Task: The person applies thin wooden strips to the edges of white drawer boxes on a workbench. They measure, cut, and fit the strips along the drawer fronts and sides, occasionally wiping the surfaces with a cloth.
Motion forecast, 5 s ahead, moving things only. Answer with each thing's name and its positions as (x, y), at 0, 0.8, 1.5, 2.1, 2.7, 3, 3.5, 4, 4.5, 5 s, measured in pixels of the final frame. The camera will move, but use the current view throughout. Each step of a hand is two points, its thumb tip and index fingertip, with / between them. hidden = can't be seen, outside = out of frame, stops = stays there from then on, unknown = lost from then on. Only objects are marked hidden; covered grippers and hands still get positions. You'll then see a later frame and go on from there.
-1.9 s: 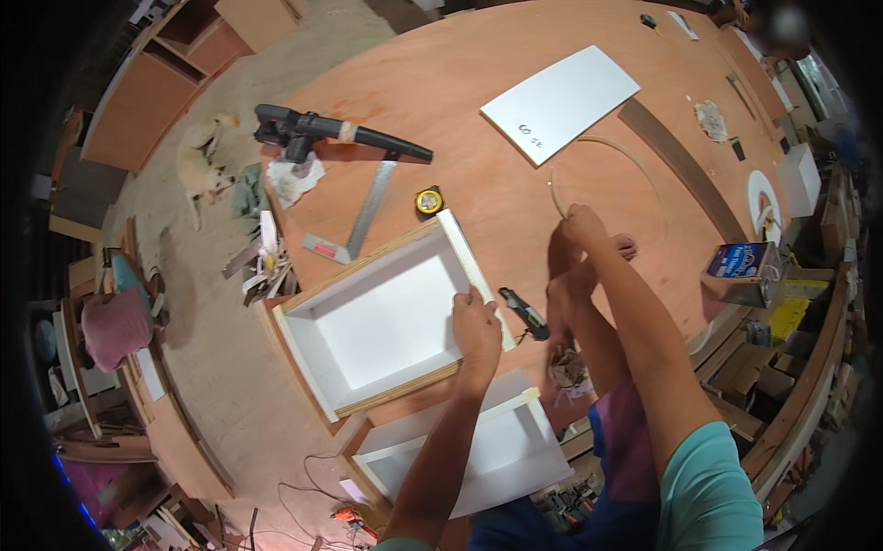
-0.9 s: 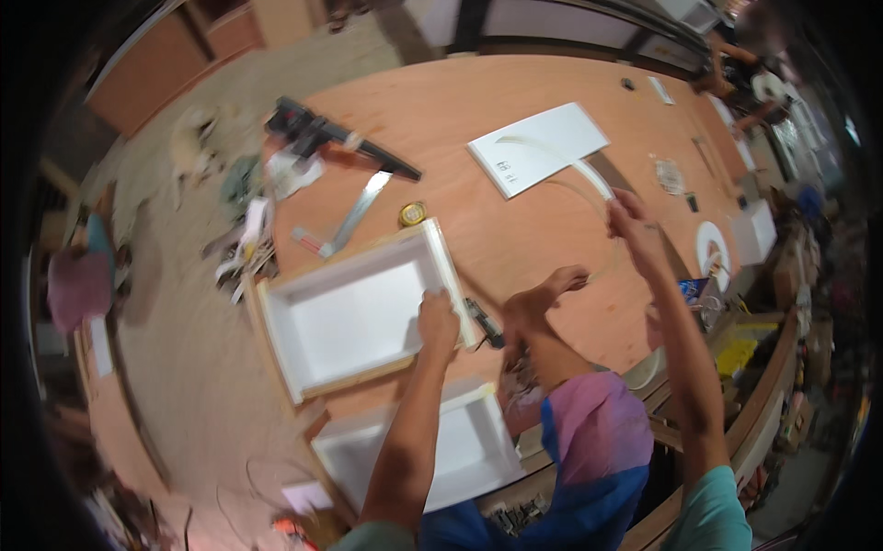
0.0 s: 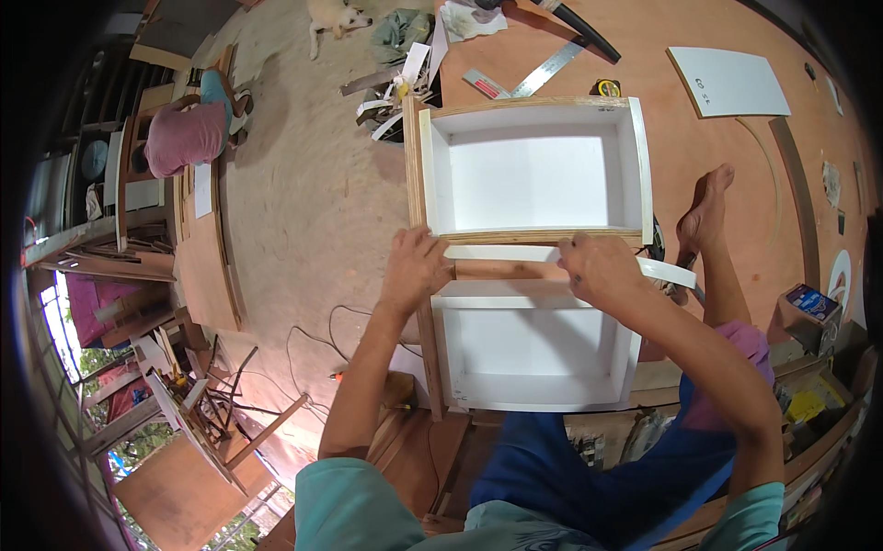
white edge banding strip: (555, 255) (571, 266) (620, 269) (574, 278) (580, 270) (608, 254) (634, 280) (637, 290) (603, 268) (614, 291)
left hand: (445, 261)/(446, 244) (479, 276)/(429, 204) (454, 299)/(458, 281) (473, 304)/(477, 281) (453, 275)/(457, 259) (443, 243)/(457, 250) (460, 254)/(468, 216) (440, 253)/(459, 211) (410, 238)/(423, 218) (356, 259)/(369, 226)
right hand: (572, 268)/(578, 259) (607, 271)/(613, 268) (570, 308)/(569, 294) (520, 330)/(527, 311) (615, 277)/(620, 275) (638, 248)/(639, 264) (657, 265)/(656, 287) (680, 277)/(669, 296) (644, 271)/(612, 268) (648, 300)/(606, 282)

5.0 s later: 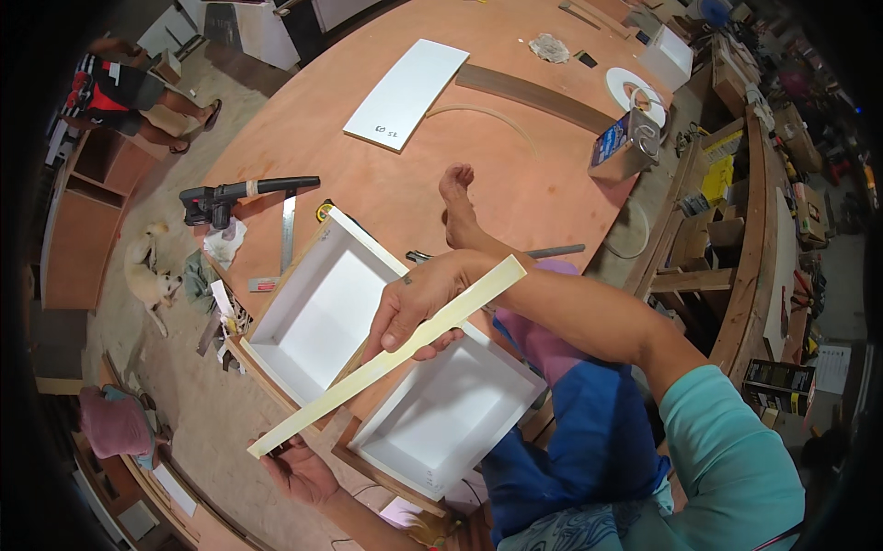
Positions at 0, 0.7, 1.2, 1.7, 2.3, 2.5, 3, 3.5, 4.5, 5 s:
white edge banding strip: (397, 354) (401, 363) (377, 349) (371, 354) (372, 351) (372, 351) (373, 361) stops
left hand: (262, 462)/(252, 439) (354, 435)/(337, 418) (322, 413)/(314, 408) (327, 420)/(313, 409) (326, 421)/(315, 412) (326, 419)/(314, 408) (331, 419)/(319, 413) (335, 422)/(321, 413) (331, 417)/(322, 411) (326, 415)/(320, 412)
right hand: (387, 352)/(371, 363) (426, 342)/(414, 336) (390, 342)/(389, 341) (390, 348)/(389, 348) (389, 347)/(387, 344) (387, 349)/(385, 342) (391, 350)/(378, 349) (397, 346)/(374, 346) stops

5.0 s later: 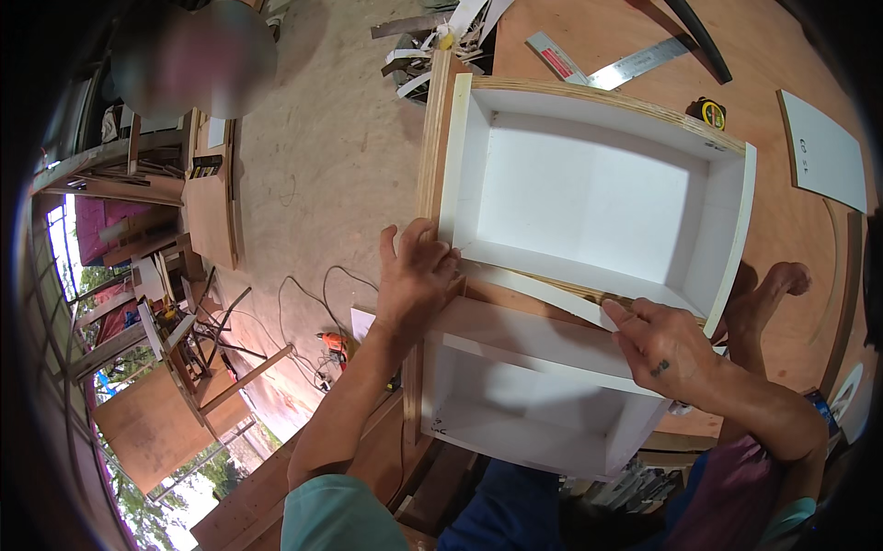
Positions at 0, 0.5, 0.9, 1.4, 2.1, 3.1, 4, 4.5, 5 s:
white edge banding strip: (588, 311) (587, 315) (590, 308) (582, 310) (581, 311) (583, 302) (602, 305) (606, 305) (617, 309)
left hand: (451, 266)/(450, 256) (453, 266)/(450, 256) (448, 264)/(448, 261) (443, 267)/(450, 256) (489, 292)/(485, 276) (533, 296)/(538, 288) (569, 308)/(580, 296) (590, 317)/(595, 307) (599, 315)/(610, 306)
right hand: (629, 335)/(612, 302) (628, 339)/(611, 306) (626, 333)/(611, 300) (622, 337)/(608, 307) (619, 339)/(602, 305) (620, 325)/(607, 298) (653, 324)/(645, 300) (701, 338)/(701, 342) (699, 331)/(701, 333)

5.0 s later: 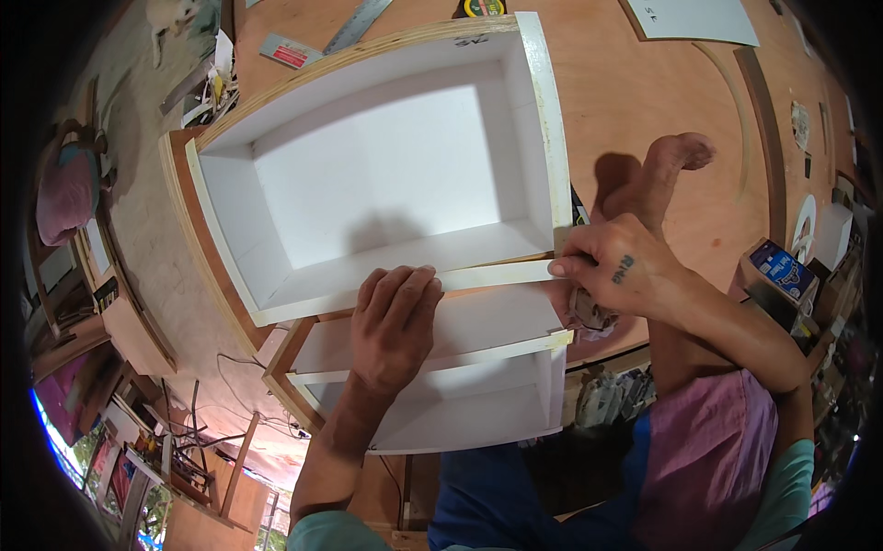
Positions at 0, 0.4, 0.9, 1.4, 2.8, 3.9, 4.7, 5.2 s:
white edge banding strip: (448, 280) (452, 279) (422, 287) (411, 289) (411, 286) (417, 275) stops
crumpled wiping cloth: (590, 314) (590, 314) (590, 314) (590, 314) (590, 314) (602, 287) (563, 237) (320, 274)
left hand: (430, 296)/(434, 282) (437, 296)/(434, 284) (496, 287)/(498, 277) (491, 285)/(499, 277) (534, 300)/(540, 257) (258, 275)/(248, 255) (234, 247)/(267, 255) (240, 254)/(273, 262)
right hand: (564, 264)/(572, 261) (573, 263)/(574, 262) (565, 264)/(567, 263) (572, 261)/(575, 255) (585, 250)/(595, 233) (613, 221)/(616, 224) (587, 244)/(573, 222) (352, 276)/(337, 268)

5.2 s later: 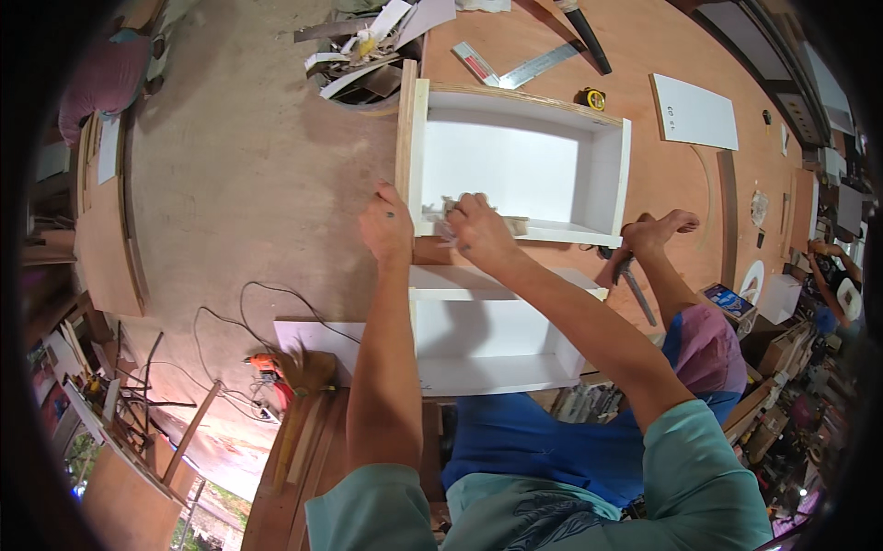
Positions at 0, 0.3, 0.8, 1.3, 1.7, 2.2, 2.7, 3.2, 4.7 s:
crumpled wiping cloth: (450, 219) (488, 190) (456, 222) (424, 241) (421, 208) (421, 215) (557, 230) (621, 258) (663, 310)
left hand: (382, 181)/(392, 203) (385, 183)/(394, 201) (385, 183)/(396, 203) (384, 184)/(391, 198) (379, 184)/(391, 197) (379, 189)/(381, 200) (363, 182)/(377, 199) (369, 175)/(372, 186) (529, 228)/(522, 223)
right hand: (469, 229)/(460, 220) (503, 215)/(493, 199) (466, 250)/(459, 237) (436, 268)/(432, 255) (427, 251)/(427, 237) (410, 257)/(412, 243) (550, 251)/(552, 240) (629, 248)/(631, 245) (617, 292)/(611, 283)

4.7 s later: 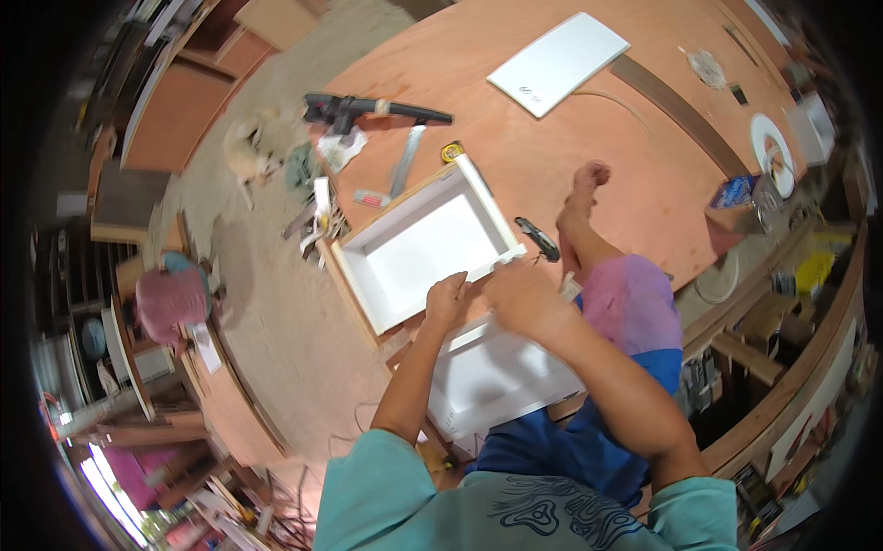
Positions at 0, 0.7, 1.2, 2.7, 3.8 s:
crumpled wiping cloth: (566, 289) (528, 246) (533, 250) (373, 264) (365, 238)
left hand: (473, 282)/(469, 281) (368, 295)/(359, 299) (357, 303)/(374, 304) (370, 306)/(386, 310) (372, 305)/(388, 309)
right hand: (506, 303)/(503, 297) (536, 248)/(532, 238) (533, 254)/(530, 246) (379, 271)/(375, 266) (374, 249)/(368, 242)

